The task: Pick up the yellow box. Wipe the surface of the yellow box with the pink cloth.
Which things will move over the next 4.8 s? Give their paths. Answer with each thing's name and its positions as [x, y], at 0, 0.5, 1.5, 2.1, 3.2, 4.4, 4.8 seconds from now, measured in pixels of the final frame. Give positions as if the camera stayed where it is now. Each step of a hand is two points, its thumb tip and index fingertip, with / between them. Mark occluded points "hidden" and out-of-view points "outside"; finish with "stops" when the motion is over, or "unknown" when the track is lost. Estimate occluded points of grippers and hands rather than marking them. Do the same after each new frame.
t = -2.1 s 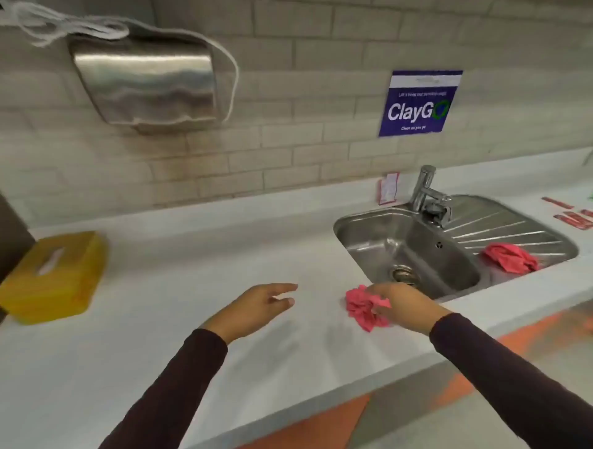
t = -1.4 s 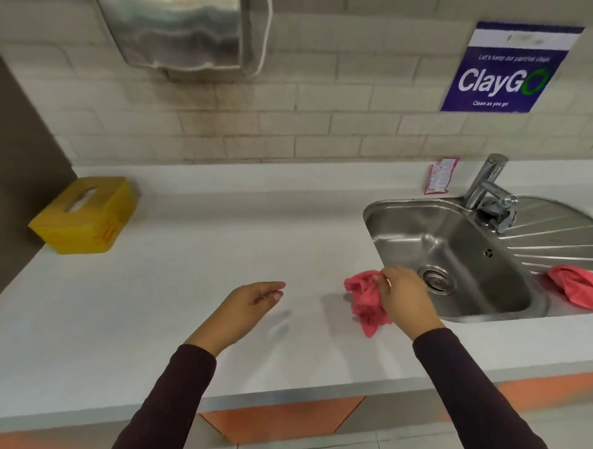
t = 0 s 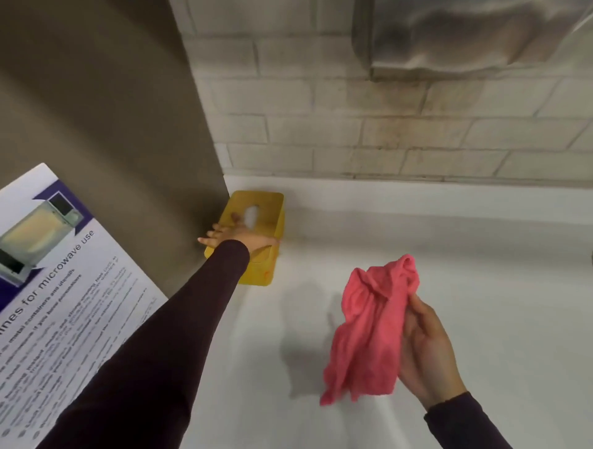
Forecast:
yellow tissue box: [252, 236] [296, 285] [353, 381] [355, 384] [359, 388] [364, 385] [365, 387]
pink cloth: [372, 329] [415, 341] [438, 384] [426, 392] [418, 383] [428, 405] [425, 409]
left hand: [284, 242]/[231, 213] [301, 286]/[276, 244] [344, 359]/[361, 337] [366, 337]/[382, 323] [371, 341]/[388, 333] [368, 342]/[378, 326] [370, 345]/[384, 330]
right hand: [404, 294]/[371, 279] [424, 324]/[422, 293] [419, 356]/[426, 332] [414, 350]/[400, 323] [417, 345]/[401, 318] [425, 353]/[410, 337] [419, 368]/[400, 348]

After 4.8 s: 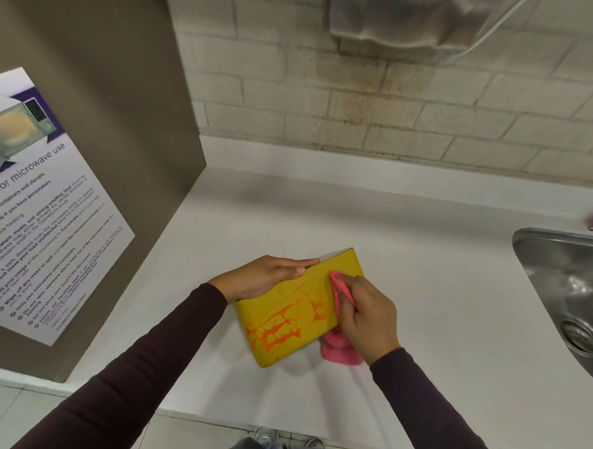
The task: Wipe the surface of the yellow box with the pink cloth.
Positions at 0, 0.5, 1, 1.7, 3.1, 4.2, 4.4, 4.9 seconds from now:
pink cloth: [342, 319] [343, 317] [333, 314] [322, 315] [310, 319] [316, 324] [304, 322] [296, 331]
right hand: [341, 287]/[330, 276] [345, 283]/[333, 271] [332, 288]/[320, 272] [314, 301]/[305, 282] [304, 304]/[292, 288] [320, 303]/[305, 283] [298, 307]/[284, 287] [288, 318]/[273, 297]

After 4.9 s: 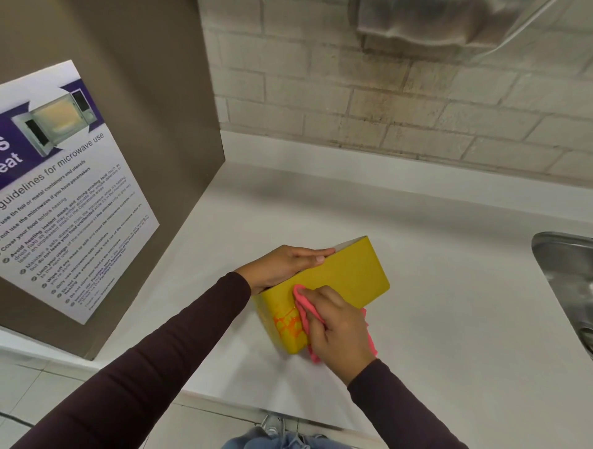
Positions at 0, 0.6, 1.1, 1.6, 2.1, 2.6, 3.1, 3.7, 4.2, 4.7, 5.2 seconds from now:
pink cloth: [317, 320] [316, 323] [316, 323] [320, 321] [314, 320] [304, 321] [314, 335] [317, 349] [380, 323] [387, 349] [374, 348]
left hand: [323, 262]/[334, 255] [322, 261]/[332, 255] [323, 261]/[333, 255] [323, 264]/[334, 257] [323, 264]/[334, 257] [322, 261]/[333, 254] [327, 265]/[337, 256] [325, 269]/[338, 256] [320, 263]/[331, 249] [318, 255]/[329, 244] [317, 255]/[329, 243]
right hand: [309, 308]/[294, 287] [315, 307]/[300, 289] [315, 308]/[299, 289] [319, 301]/[304, 283] [315, 303]/[298, 282] [287, 317]/[270, 307] [291, 340]/[278, 338] [306, 353]/[287, 355] [404, 293]/[390, 296] [425, 318]/[409, 309] [397, 343]/[381, 321]

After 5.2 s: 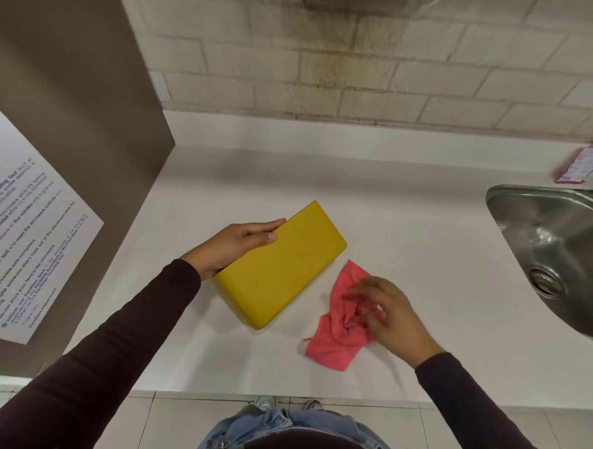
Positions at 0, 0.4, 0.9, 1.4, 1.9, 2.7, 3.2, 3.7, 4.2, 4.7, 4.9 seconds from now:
yellow tissue box: [281, 266] [283, 268] [284, 269] [282, 267] [279, 262] [283, 252] [261, 233] [276, 253] [262, 242] [260, 236] [260, 237]
pink cloth: [345, 318] [349, 331] [279, 264] [282, 290] [270, 274] [317, 311] [288, 327] [329, 218] [281, 211] [300, 223] [285, 210]
left hand: [277, 234]/[289, 221] [281, 238]/[292, 222] [279, 235]/[292, 226] [278, 235]/[290, 223] [275, 229]/[288, 220] [267, 229]/[282, 212] [221, 187]/[254, 196] [247, 217]/[268, 211] [237, 200]/[252, 189] [235, 197]/[257, 194] [234, 197]/[255, 194]
right hand: [366, 310]/[349, 291] [357, 330]/[348, 302] [274, 275]/[283, 241] [287, 302]/[272, 289] [271, 284]/[259, 264] [324, 297]/[312, 258] [296, 321]/[280, 272] [340, 197]/[322, 181] [290, 207]/[276, 190] [306, 223]/[293, 210] [289, 212]/[277, 196]

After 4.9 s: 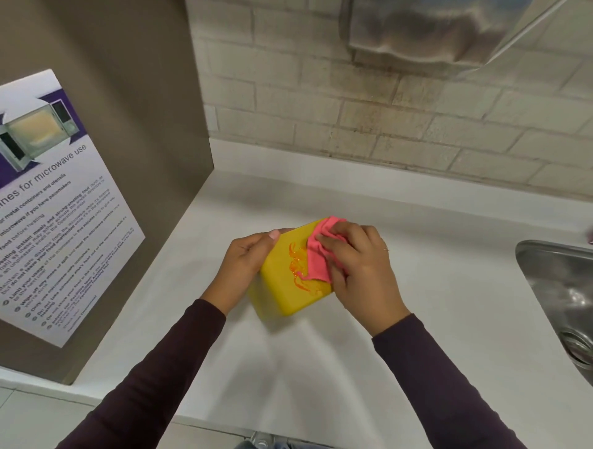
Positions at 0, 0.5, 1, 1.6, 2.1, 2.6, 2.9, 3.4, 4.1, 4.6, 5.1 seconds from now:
pink cloth: [323, 248] [323, 246] [335, 255] [317, 254] [314, 272] [309, 284] [298, 261] [322, 257] [350, 312] [343, 258] [318, 248]
left hand: [277, 231]/[297, 230] [280, 236]/[299, 233] [282, 239]/[301, 236] [278, 235]/[298, 234] [282, 240]/[300, 241] [277, 230]/[299, 229] [278, 229]/[302, 230] [274, 222]/[296, 220] [272, 220]/[295, 220] [279, 226]/[300, 224] [278, 226]/[299, 224]
right hand: [327, 251]/[317, 234] [329, 253]/[315, 239] [334, 242]/[326, 238] [317, 245]/[310, 235] [315, 260]/[303, 252] [310, 272]/[298, 268] [301, 249]/[290, 253] [322, 244]/[315, 249] [347, 275]/[329, 273] [349, 227]/[339, 228] [305, 262]/[317, 242]

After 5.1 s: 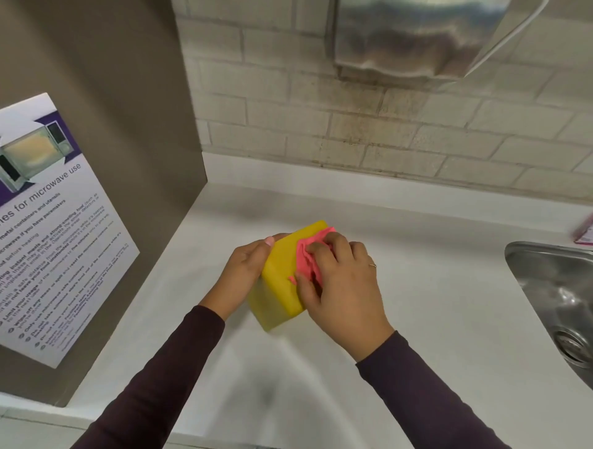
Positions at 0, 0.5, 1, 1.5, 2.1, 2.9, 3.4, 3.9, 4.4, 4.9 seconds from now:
yellow tissue box: [294, 274] [307, 277] [309, 283] [308, 281] [286, 309] [283, 316] [287, 318] [291, 317] stops
pink cloth: [311, 257] [293, 265] [333, 304] [352, 358] [294, 399] [337, 282] [349, 305] [338, 310] [329, 311] [319, 307]
left hand: [272, 237]/[293, 234] [281, 241]/[303, 241] [286, 246]/[307, 244] [279, 281]/[284, 249] [242, 272]/[257, 285] [247, 289]/[259, 292] [253, 294]/[270, 290] [255, 295]/[270, 290] [257, 301]/[272, 291] [258, 302]/[273, 291]
right hand: [300, 271]/[310, 251] [289, 281]/[282, 262] [338, 320]/[326, 309] [336, 341]/[324, 322] [280, 390]/[270, 369] [332, 271]/[325, 261] [344, 287]/[342, 278] [334, 299]/[329, 283] [323, 302]/[322, 287] [313, 298]/[311, 282]

